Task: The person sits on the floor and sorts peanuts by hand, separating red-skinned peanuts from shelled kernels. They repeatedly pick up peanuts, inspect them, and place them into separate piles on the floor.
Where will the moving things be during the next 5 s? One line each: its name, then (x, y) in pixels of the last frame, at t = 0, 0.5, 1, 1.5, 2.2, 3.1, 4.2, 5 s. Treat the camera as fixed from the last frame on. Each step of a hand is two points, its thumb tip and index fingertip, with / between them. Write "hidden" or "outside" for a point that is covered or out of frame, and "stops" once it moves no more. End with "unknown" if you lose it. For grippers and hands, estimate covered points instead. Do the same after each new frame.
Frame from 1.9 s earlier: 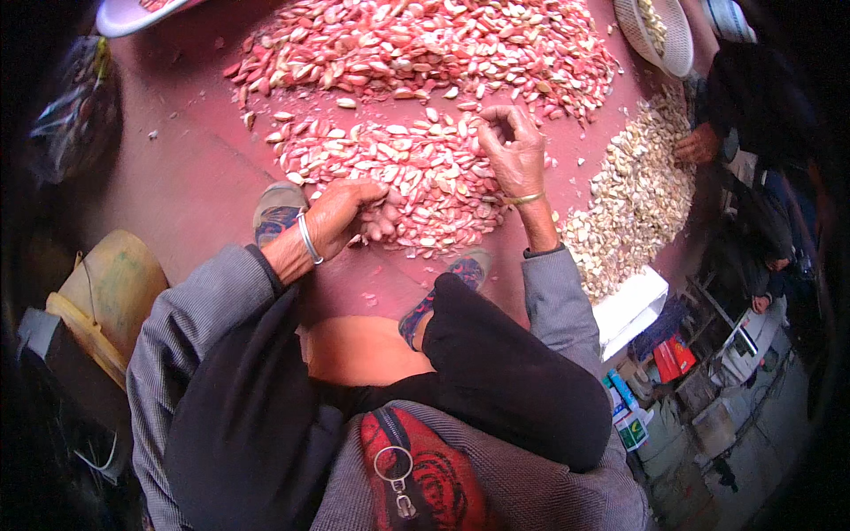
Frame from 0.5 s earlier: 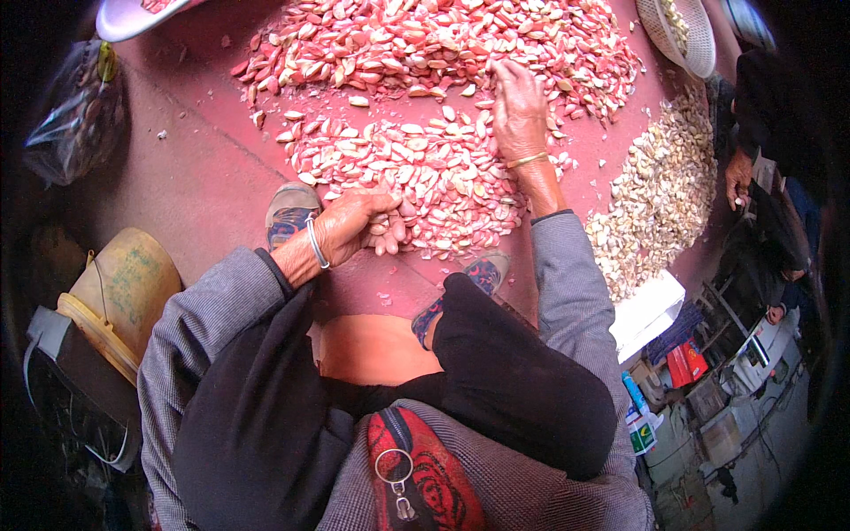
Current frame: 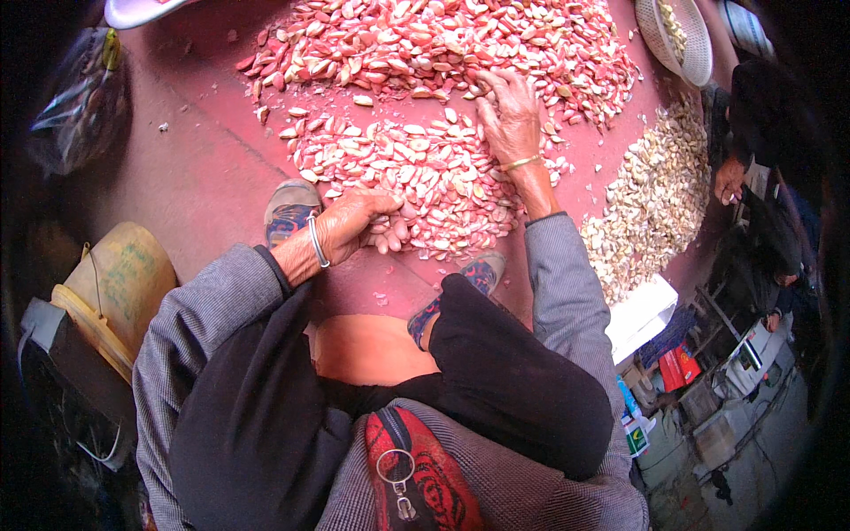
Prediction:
right hand: (488, 98)/(486, 79) (524, 137)/(515, 131) (491, 117)/(496, 112) (482, 110)/(494, 113) (474, 111)/(483, 105) (508, 118)/(506, 109) (452, 142)/(453, 119) (498, 125)/(504, 118)

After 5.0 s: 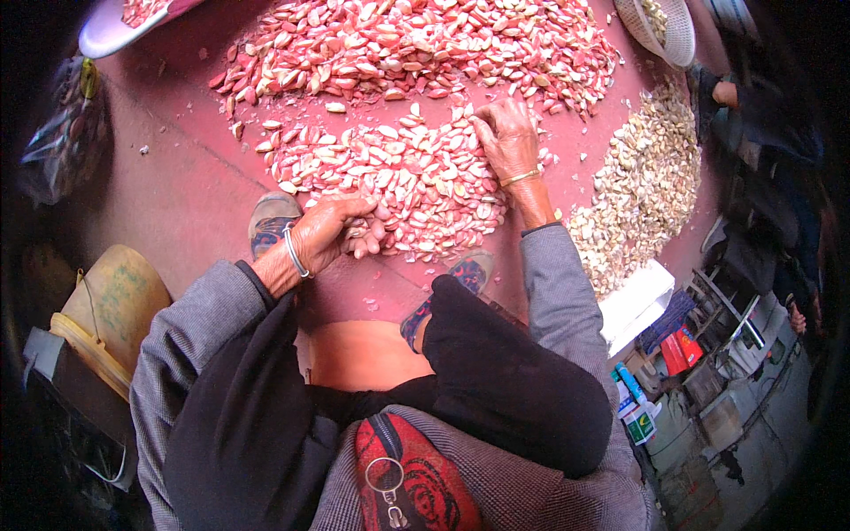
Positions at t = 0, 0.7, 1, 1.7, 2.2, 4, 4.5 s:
left hand: (372, 198)/(382, 213) (369, 199)/(379, 214) (368, 199)/(380, 214) (370, 187)/(384, 205) (369, 177)/(387, 197) (360, 193)/(372, 210) (358, 186)/(372, 202)
right hand: (476, 120)/(482, 113) (460, 97)/(466, 85) (457, 99)/(463, 91) (463, 110)/(473, 105) (412, 177)/(412, 166) (455, 86)/(460, 75) (459, 93)/(462, 88)

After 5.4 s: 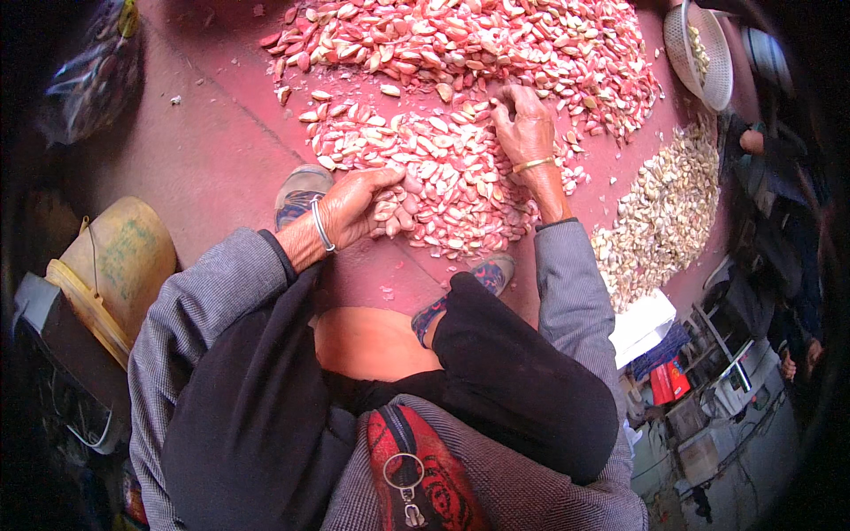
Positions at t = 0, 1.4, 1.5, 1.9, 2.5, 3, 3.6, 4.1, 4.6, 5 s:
right hand: (500, 101)/(501, 93) (498, 112)/(498, 99) (494, 112)/(495, 101) (504, 122)/(503, 115) (443, 168)/(438, 151) (467, 137)/(453, 132) (441, 144)/(425, 123) (453, 105)/(455, 93) (480, 113)/(475, 104) (501, 108)/(487, 96)

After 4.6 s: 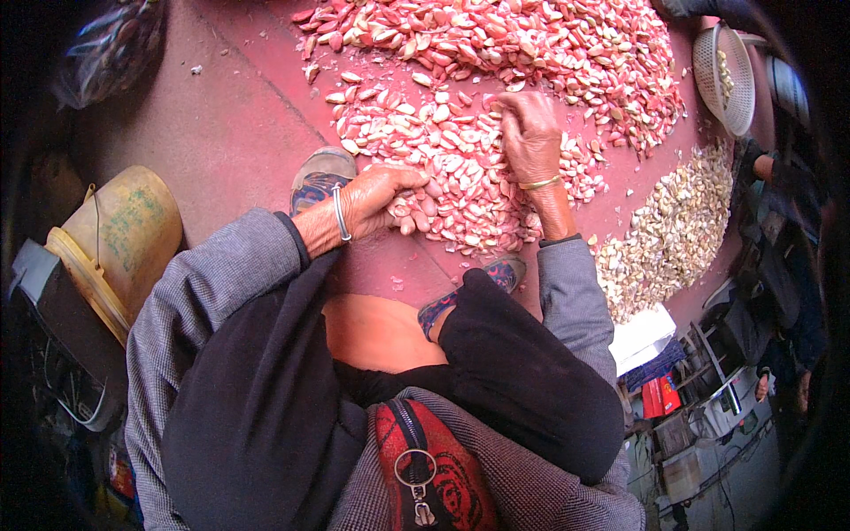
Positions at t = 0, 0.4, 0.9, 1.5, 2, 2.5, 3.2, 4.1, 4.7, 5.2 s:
handful of pale pink cloves: (401, 204) (400, 204) (400, 203) (398, 202) (405, 190) (353, 127) hidden hidden hidden hidden
single pale clove: hidden hidden hidden (509, 83) (507, 110) hidden hidden hidden hidden hidden
left hand: (423, 173)/(435, 192) (422, 170)/(435, 190) (420, 170)/(433, 190) (417, 168)/(432, 188) (423, 152)/(439, 175) (359, 72)/(377, 86) (377, 109)/(393, 131) (412, 186)/(424, 204) stops
right hand: (508, 112)/(504, 103) (529, 110)/(517, 95) (518, 93)/(520, 85) (500, 84)/(509, 81) (506, 126)/(507, 121) (491, 170)/(492, 161) (504, 176)/(499, 164) (472, 134)/(457, 112) (466, 107)/(467, 100) (443, 79)/(458, 77)

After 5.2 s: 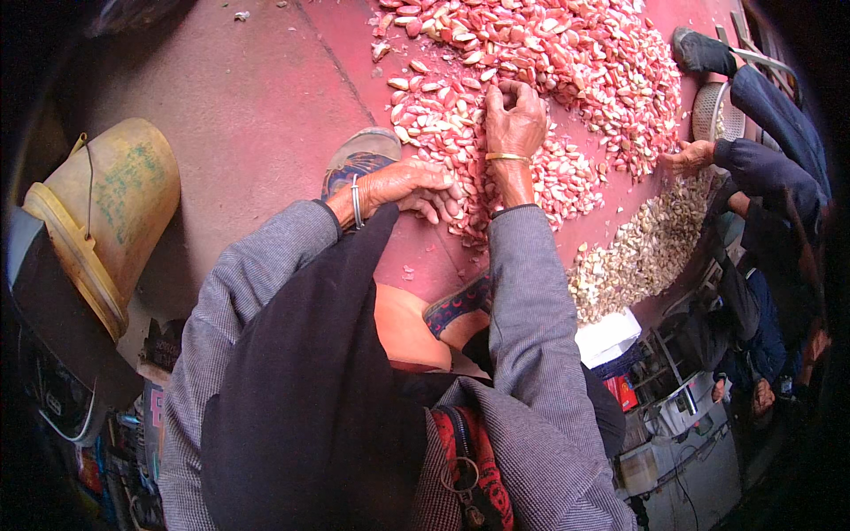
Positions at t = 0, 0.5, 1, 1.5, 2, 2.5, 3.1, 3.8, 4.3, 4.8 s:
red-skinned clove: hidden hidden hidden hidden hidden hidden hidden (536, 120) (437, 165) hidden
left hand: (450, 177)/(457, 195) (435, 101)/(448, 117) (430, 106)/(446, 128) (427, 106)/(446, 131) (443, 144)/(456, 168) (442, 140)/(459, 166) (438, 139)/(462, 160) (443, 148)/(465, 163) (437, 141)/(461, 155) (442, 147)/(467, 162)
right hand: (490, 86)/(502, 87) (483, 95)/(492, 95) (522, 120)/(522, 104) (535, 145)/(529, 134) (508, 117)/(515, 116) (521, 126)/(521, 121) (505, 137)/(503, 130) (529, 116)/(532, 116) (461, 165)/(466, 160) (524, 107)/(525, 86)

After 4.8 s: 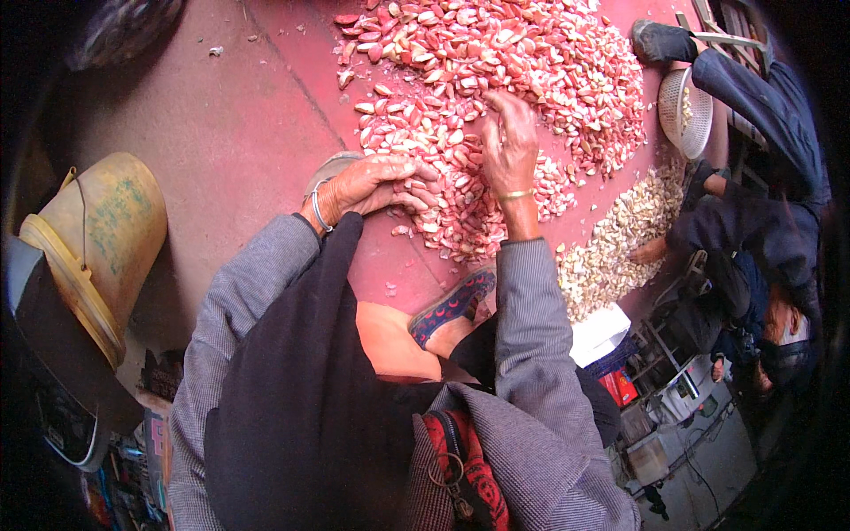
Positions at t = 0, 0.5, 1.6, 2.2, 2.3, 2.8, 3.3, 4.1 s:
right hand: (486, 119)/(485, 99) (489, 135)/(483, 106) (498, 140)/(488, 123) (437, 140)/(426, 120) (443, 148)/(432, 134) (446, 105)/(433, 91) (430, 84)/(417, 48) (455, 128)/(449, 116)

